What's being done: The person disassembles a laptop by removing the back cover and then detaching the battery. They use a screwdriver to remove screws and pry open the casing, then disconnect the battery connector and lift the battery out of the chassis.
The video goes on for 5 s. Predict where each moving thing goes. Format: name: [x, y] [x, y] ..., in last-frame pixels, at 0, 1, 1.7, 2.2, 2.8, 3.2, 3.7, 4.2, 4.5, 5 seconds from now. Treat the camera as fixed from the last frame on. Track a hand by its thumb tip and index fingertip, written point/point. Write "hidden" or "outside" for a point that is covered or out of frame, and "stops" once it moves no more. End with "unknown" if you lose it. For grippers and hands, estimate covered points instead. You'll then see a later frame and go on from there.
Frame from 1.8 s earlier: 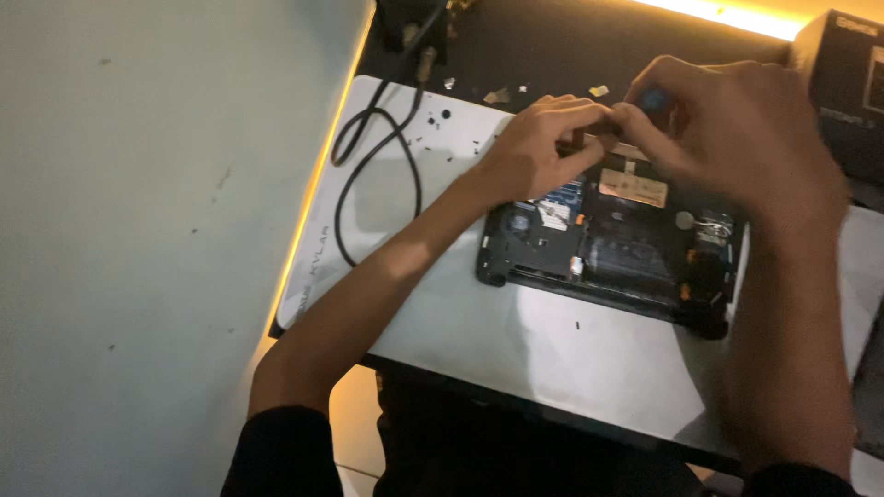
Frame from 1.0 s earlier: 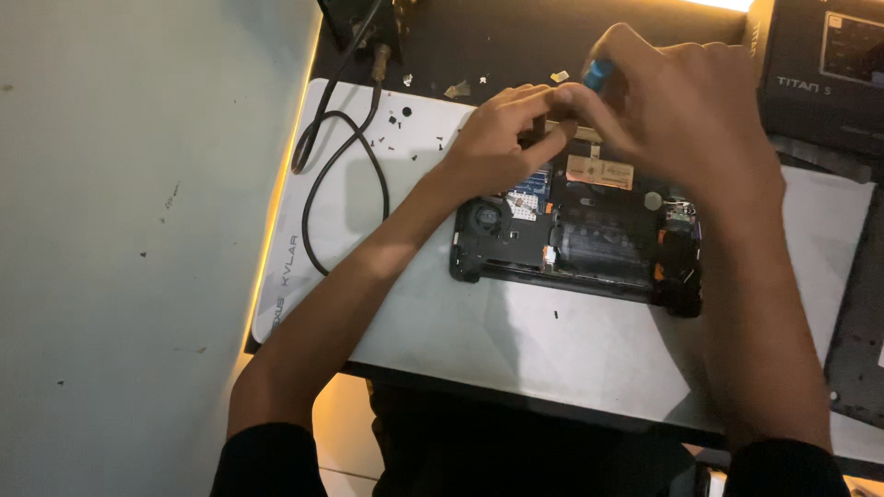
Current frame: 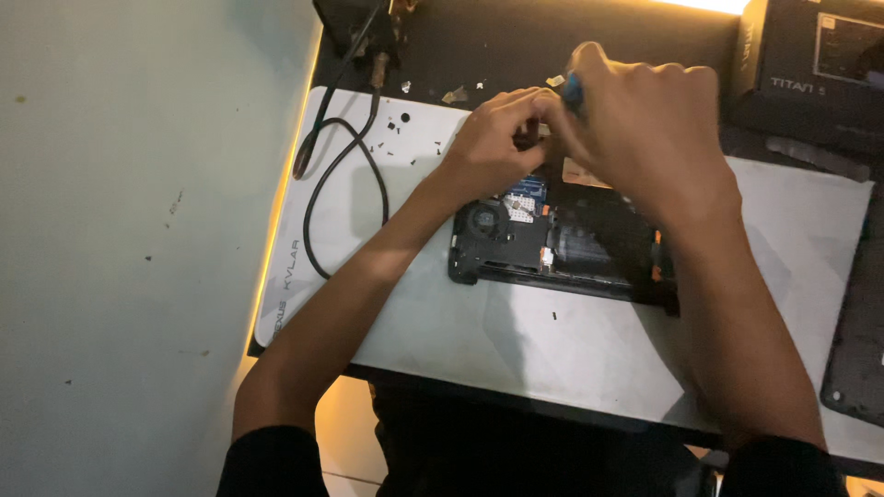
blue and black screwdriver: [566, 94] [574, 97] [674, 113] [675, 120] [766, 105] [743, 143] [731, 145] stops
left hand: [551, 139]/[552, 131] [502, 111]/[520, 92] [350, 130]/[375, 140] [411, 137]/[404, 136] [678, 131]/[685, 131] [682, 135]/[679, 131] [694, 131]/[684, 131] stops
right hand: [550, 102]/[602, 88] [557, 107]/[579, 92] [679, 117]/[685, 112] [681, 118]/[687, 115] [788, 113]/[776, 102] [766, 147]/[749, 141] [754, 148]/[741, 142] stops

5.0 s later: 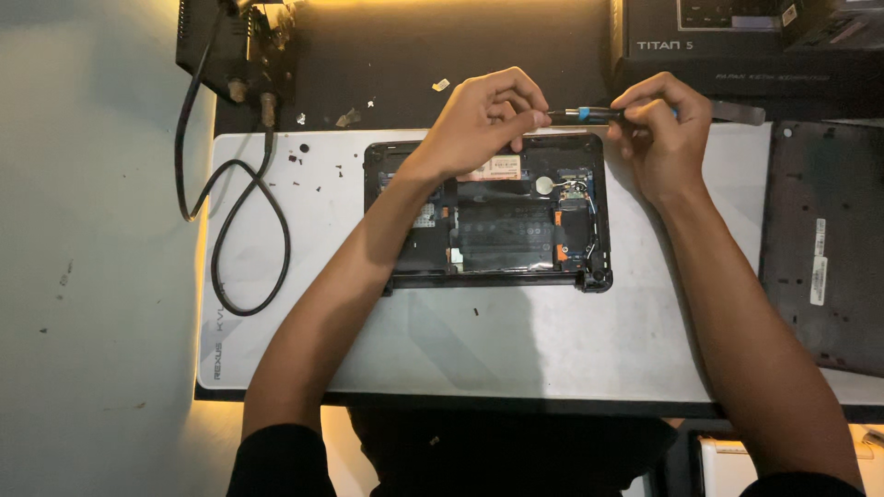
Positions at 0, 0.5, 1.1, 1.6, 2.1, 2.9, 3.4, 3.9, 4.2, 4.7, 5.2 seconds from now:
blue and black screwdriver: [609, 113] [612, 114] [645, 133] [652, 130] [635, 126] [633, 91] [622, 86] [621, 71] [632, 84] [624, 79] hidden
left hand: [550, 115]/[540, 116] [543, 109]/[540, 109] [586, 135]/[593, 140] [573, 142]/[608, 135] [575, 143]/[603, 144] [600, 134]/[582, 126] [607, 129]/[596, 129] [600, 120]/[603, 128] [609, 122]/[605, 107] [600, 125]/[598, 128] [615, 124]/[601, 123]
right hand: [631, 112]/[620, 111] [626, 123]/[622, 113] [657, 128]/[651, 121] [654, 129]/[658, 108] [637, 119]/[638, 93] [607, 88]/[642, 87] [593, 90]/[655, 84] [609, 84]/[639, 62] [592, 77]/[660, 88] [608, 94]/[634, 72] unknown

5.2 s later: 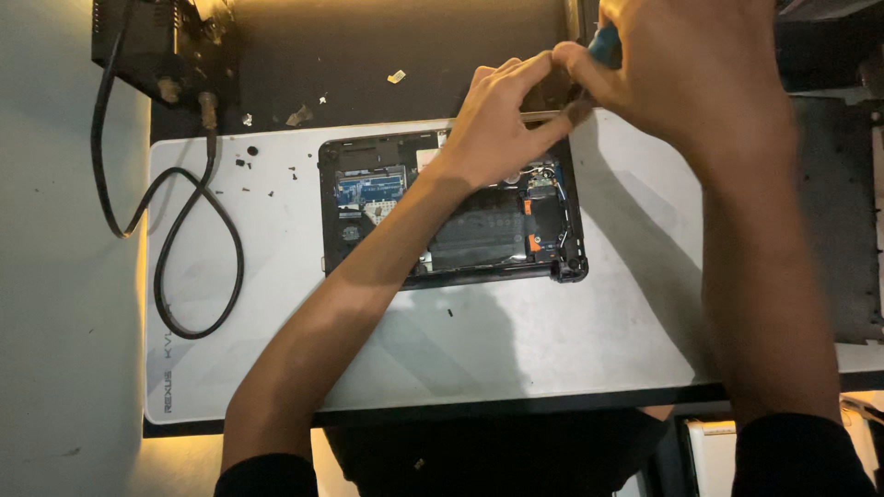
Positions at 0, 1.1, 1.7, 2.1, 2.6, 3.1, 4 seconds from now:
blue and black screwdriver: hidden [596, 65] [592, 61] [594, 64] [577, 66] [588, 70] [590, 74]
left hand: [579, 103]/[565, 103] [563, 104]/[573, 106] [559, 114]/[568, 91] [544, 109]/[563, 109] [533, 116]/[551, 119] stops

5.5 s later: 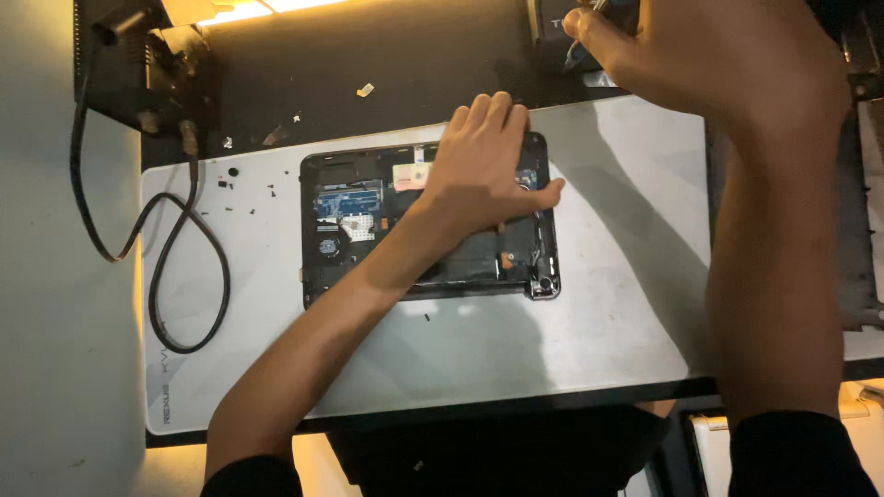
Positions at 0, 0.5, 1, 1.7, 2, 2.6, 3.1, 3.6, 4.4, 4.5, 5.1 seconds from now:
blue and black screwdriver: [586, 28] [605, 15] [460, 59] [434, 90] [427, 129] [421, 134] [419, 135] [418, 136] [417, 141] [418, 142] [394, 149]
left hand: [559, 183]/[514, 136] [561, 186]/[524, 137] [194, 194]/[215, 200] [202, 228]/[225, 228] [252, 212]/[246, 214] [297, 184]/[316, 184] [283, 188]/[312, 187] [313, 178]/[322, 178] [287, 194]/[304, 191] [287, 194]/[305, 193] [301, 195]/[301, 184]
right hand: [576, 21]/[634, 21] [566, 14]/outside [460, 58]/[444, 24] [437, 92]/[423, 83] [426, 127]/[413, 123] [420, 133]/[410, 129] [419, 134]/[407, 130] [418, 135]/[407, 130] [414, 138]/[404, 133] [415, 138]/[403, 133] [382, 145]/[393, 132]

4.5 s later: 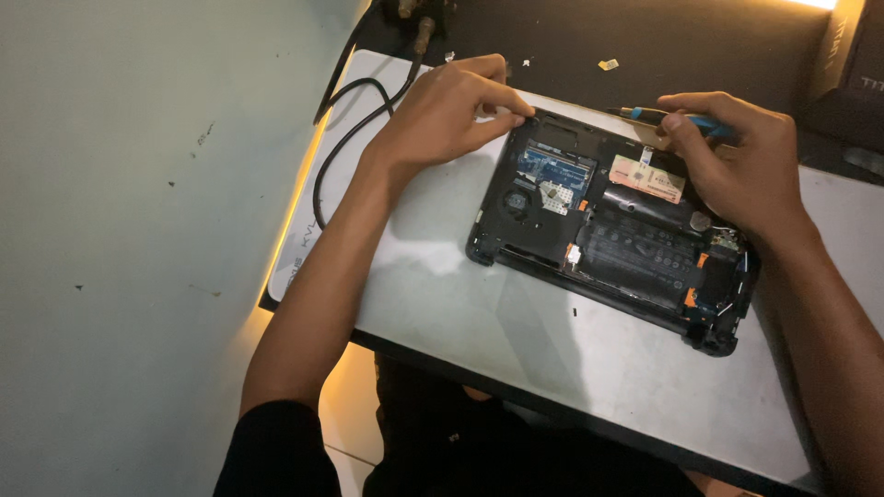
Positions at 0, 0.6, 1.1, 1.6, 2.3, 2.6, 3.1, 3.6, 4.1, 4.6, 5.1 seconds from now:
blue and black screwdriver: [673, 121] [674, 117] [610, 98] [604, 98] [587, 116] [575, 124] [568, 137] [579, 123] [587, 117] [583, 118] [550, 80]
left hand: [517, 113]/[531, 121] [521, 121]/[529, 110] [509, 117]/[525, 123] [514, 120]/[525, 120] [515, 121]/[525, 120] [512, 120]/[521, 124] [509, 120]/[512, 128] [505, 119]/[513, 129] [507, 121]/[520, 124] stops
right hand: [674, 117]/[661, 106] [661, 107]/[691, 99] [626, 59]/[642, 88] [614, 68]/[625, 88] [579, 102]/[600, 113] [561, 112]/[586, 123] [550, 121]/[576, 135] [578, 104]/[598, 125] [586, 97]/[607, 117] [581, 95]/[600, 116] [531, 77]/[554, 76]

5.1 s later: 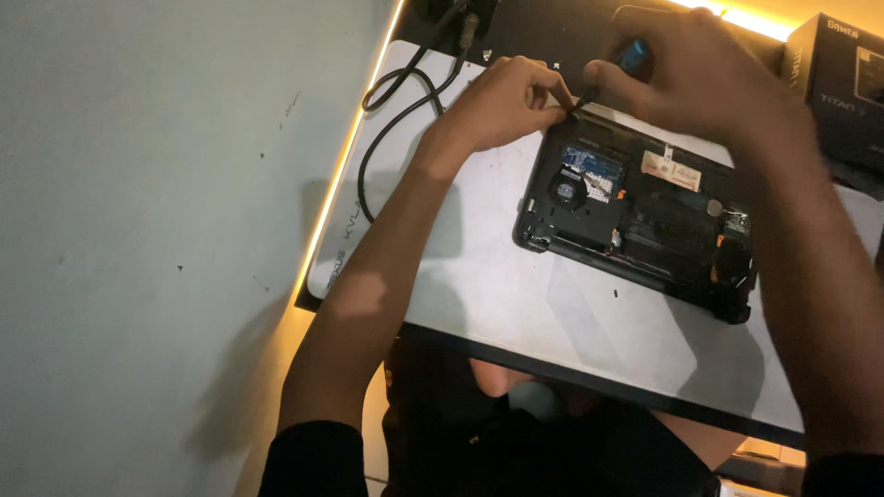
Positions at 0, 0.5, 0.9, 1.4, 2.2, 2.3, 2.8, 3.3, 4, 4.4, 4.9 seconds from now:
blue and black screwdriver: [613, 75] [613, 60] [612, 46] [610, 58] [612, 53] [616, 56] [622, 56] [618, 53] [599, 67] [602, 75] [621, 69]
left hand: [563, 116]/[572, 117] [563, 103]/[573, 109] [593, 90]/[603, 70] [591, 80]/[587, 96] [591, 90]/[599, 85] [606, 101]/[601, 75] [607, 95]/[593, 82] [599, 87]/[597, 86] [548, 68]/[564, 87] [529, 66]/[542, 84] [502, 98]/[515, 109]
right hand: [597, 71]/[615, 72] [601, 69]/[616, 50] [588, 56]/[614, 32] [601, 42]/[631, 51] [589, 54]/[629, 47] [584, 44]/[643, 61] [585, 50]/[650, 61] [599, 49]/[618, 44] [593, 66]/[631, 60] [586, 84]/[612, 74] [606, 75]/[629, 59]

